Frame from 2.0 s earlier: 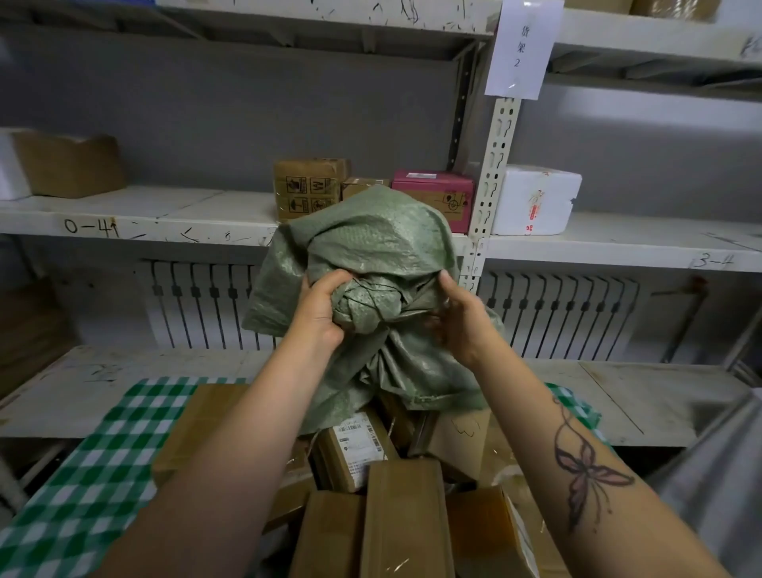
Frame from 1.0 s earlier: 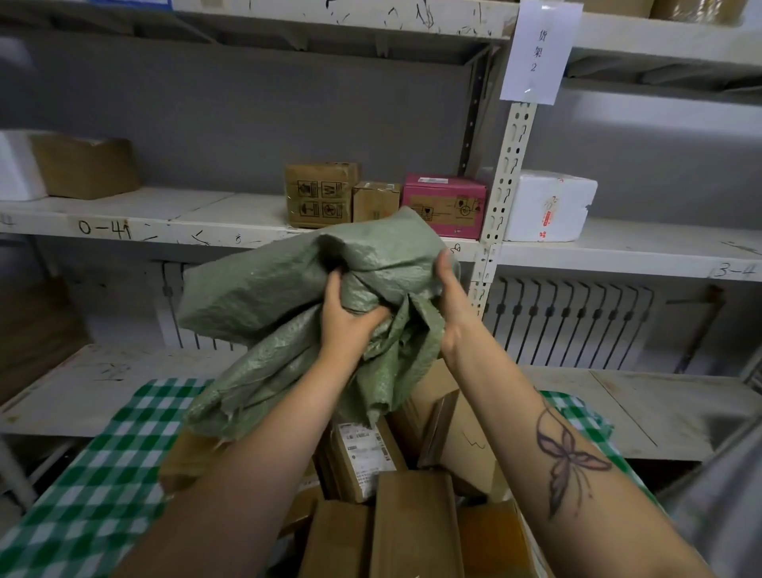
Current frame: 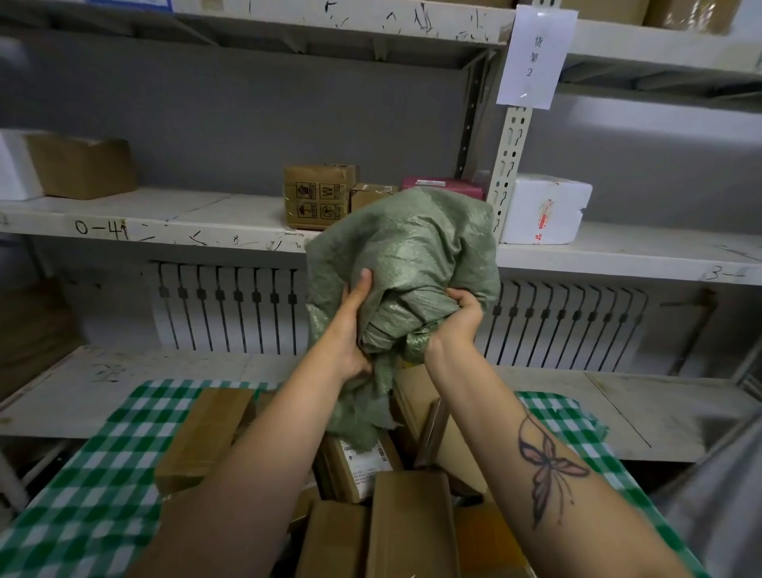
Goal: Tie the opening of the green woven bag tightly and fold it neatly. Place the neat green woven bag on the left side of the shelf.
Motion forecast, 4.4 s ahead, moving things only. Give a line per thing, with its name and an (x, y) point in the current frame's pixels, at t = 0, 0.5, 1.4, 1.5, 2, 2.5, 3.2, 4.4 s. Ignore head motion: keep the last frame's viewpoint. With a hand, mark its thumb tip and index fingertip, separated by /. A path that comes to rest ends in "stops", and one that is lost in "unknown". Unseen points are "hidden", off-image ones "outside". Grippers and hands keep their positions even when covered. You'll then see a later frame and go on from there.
green woven bag: (399, 280) (379, 279) (395, 317) (393, 315) (369, 288) (254, 287) (155, 342) (136, 398)
left hand: (373, 261)/(377, 283) (364, 286)/(378, 285) (365, 320)/(349, 289) (367, 310)/(337, 294) (350, 317)/(341, 307) (232, 326)/(225, 322) (140, 363)/(93, 367) (181, 385)/(180, 374)
right hand: (438, 292)/(435, 287) (407, 300)/(399, 305) (444, 283)/(424, 305) (434, 303)/(427, 316) (404, 308)/(404, 305) (291, 294)/(279, 300) (180, 330)/(197, 322) (185, 390)/(185, 385)

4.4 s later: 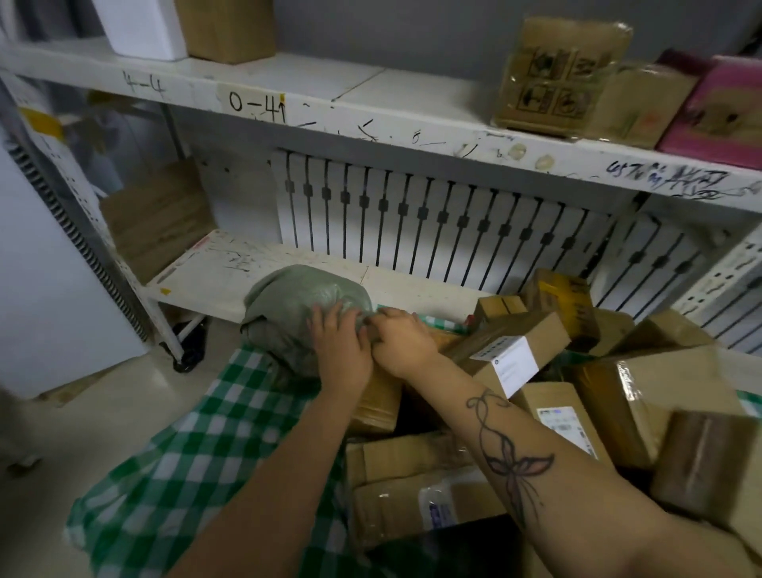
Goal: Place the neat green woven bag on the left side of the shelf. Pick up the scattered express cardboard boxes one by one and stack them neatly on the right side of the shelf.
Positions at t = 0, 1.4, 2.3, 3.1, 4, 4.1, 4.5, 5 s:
green woven bag: (300, 316) (276, 292) stops
small cardboard box with handwritten mark: (710, 471) (710, 471) outside outside outside outside outside outside
left hand: (362, 323)/(357, 307) outside/(746, 399) outside outside outside outside outside outside
right hand: (371, 333)/(364, 322) outside outside outside outside outside outside outside

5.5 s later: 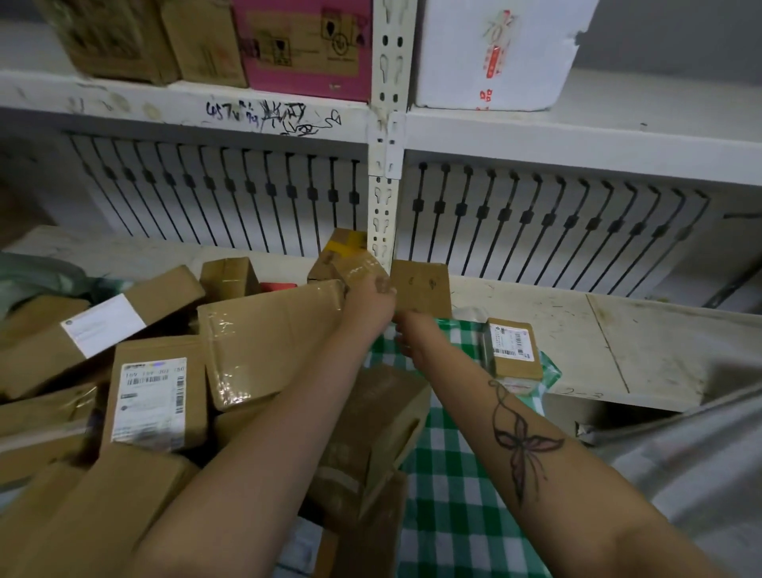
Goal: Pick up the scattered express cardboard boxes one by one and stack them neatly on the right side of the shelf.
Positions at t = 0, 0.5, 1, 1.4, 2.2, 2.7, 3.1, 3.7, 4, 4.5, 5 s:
narrow cardboard box with white label: (361, 272) (369, 297) (370, 299) (417, 319) (462, 332) (468, 331) (466, 339) stops
long OSITREE cardboard box: (375, 439) (375, 439) (375, 439) (375, 439) (375, 439) (375, 439) (375, 439) (367, 442) (390, 427) (418, 375) (439, 352)
left hand: (392, 284)/(384, 269) (363, 257)/(356, 250) (365, 267)/(359, 261) (436, 269)/(402, 268) (448, 345)/(453, 352) (458, 347)/(457, 346) (434, 310)/(433, 300) (382, 389)/(362, 385) (393, 355)/(375, 347) (474, 366)/(409, 342) (414, 341)/(421, 346)
right hand: (389, 317)/(396, 317) (357, 270)/(389, 272) (380, 297)/(398, 291) (438, 298)/(432, 306) (489, 363)/(487, 355) (488, 371)/(484, 367) (440, 347)/(442, 343) (397, 395)/(396, 420) (416, 381)/(404, 398) (446, 343)/(478, 340) (479, 329)/(448, 347)

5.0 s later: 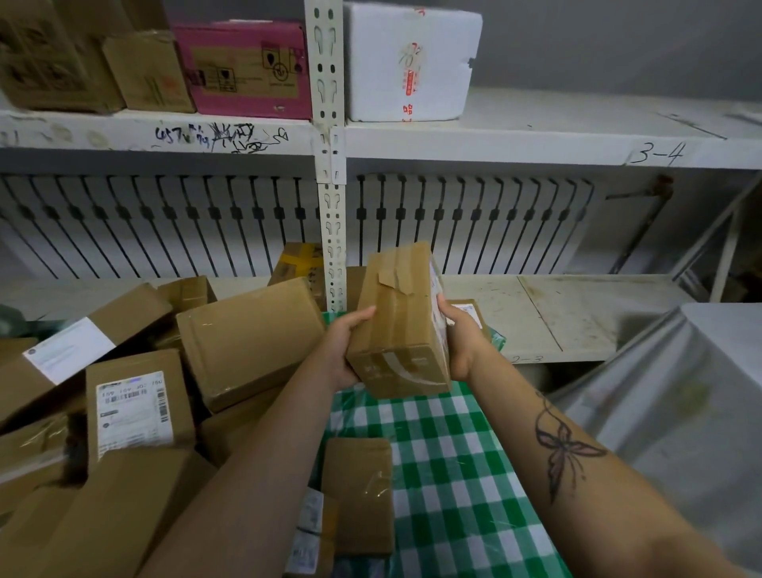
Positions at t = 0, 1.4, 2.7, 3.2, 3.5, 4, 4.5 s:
long OSITREE cardboard box: (402, 319) (488, 387) (498, 395) (489, 376) stops
large cardboard box with orange tape: (252, 342) (252, 342) (252, 342) (252, 342) (254, 323) (264, 314) (317, 298)
left hand: (381, 312)/(387, 318) (472, 358)/(467, 373) (452, 369)/(460, 378) (350, 306)/(352, 301) (255, 324)/(235, 310) (226, 327)/(189, 334) (247, 274)/(247, 320)
right hand: (432, 296)/(409, 318) (497, 345)/(485, 363) (513, 343)/(512, 340) (387, 324)/(381, 324) (316, 319)/(337, 312) (313, 301)/(325, 310) (383, 301)/(388, 288)

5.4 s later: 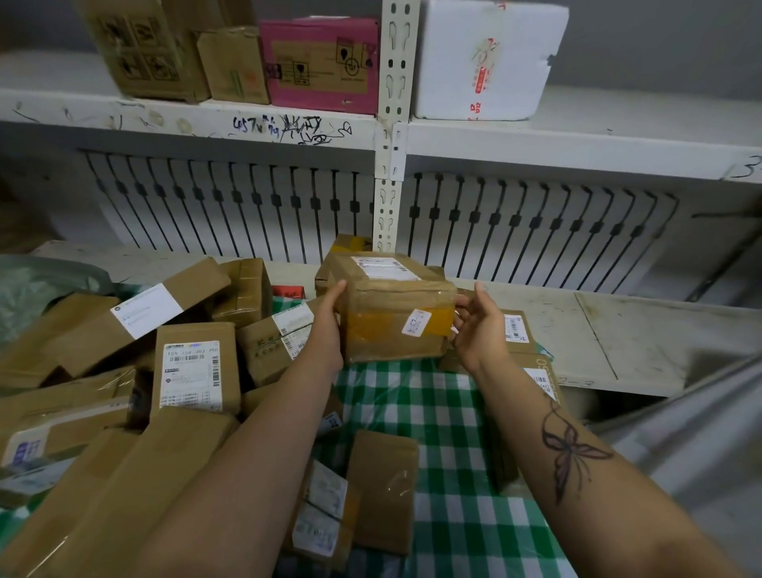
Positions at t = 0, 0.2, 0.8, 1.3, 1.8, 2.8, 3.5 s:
large cardboard box with orange tape: (393, 307) (406, 304) (407, 299) (401, 309) (411, 315) (413, 318) (414, 321)
left hand: (349, 277)/(357, 288) (360, 276)/(370, 284) (394, 304)/(369, 289) (390, 313)/(382, 317) (396, 320)/(393, 319) (395, 331)/(387, 333) (390, 387)/(370, 385)
right hand: (470, 283)/(454, 298) (456, 286)/(436, 294) (444, 322)/(444, 291) (427, 324)/(428, 314) (437, 336)/(444, 322) (445, 341)/(453, 329) (404, 408)/(422, 410)

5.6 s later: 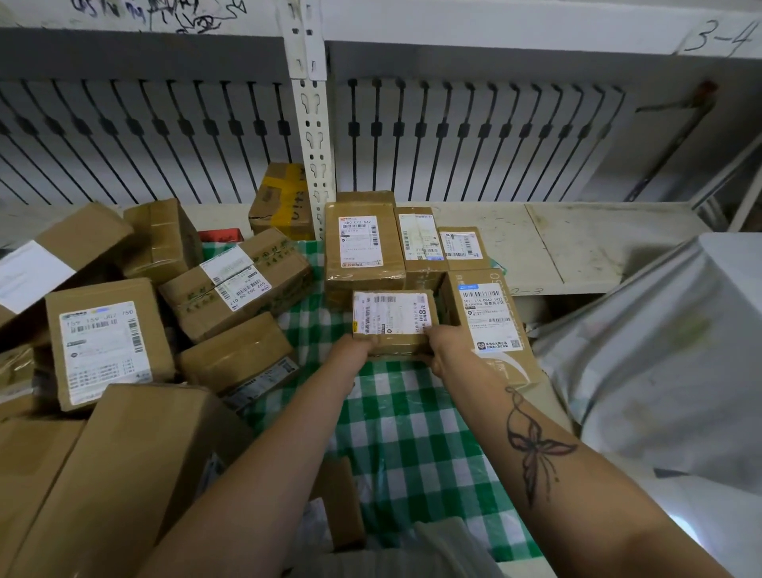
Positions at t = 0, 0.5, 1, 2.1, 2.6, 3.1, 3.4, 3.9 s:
small cardboard box with orange tape: (327, 507) (327, 507) (327, 507) (332, 473) (389, 411) (399, 373) (413, 366) (414, 366)
left hand: (379, 336)/(369, 337) (370, 348)/(380, 349) (373, 363)/(370, 351) (321, 428)/(326, 412) (365, 418)/(361, 409) (384, 377)/(375, 389) (399, 370)/(387, 383) (383, 383)/(368, 375)

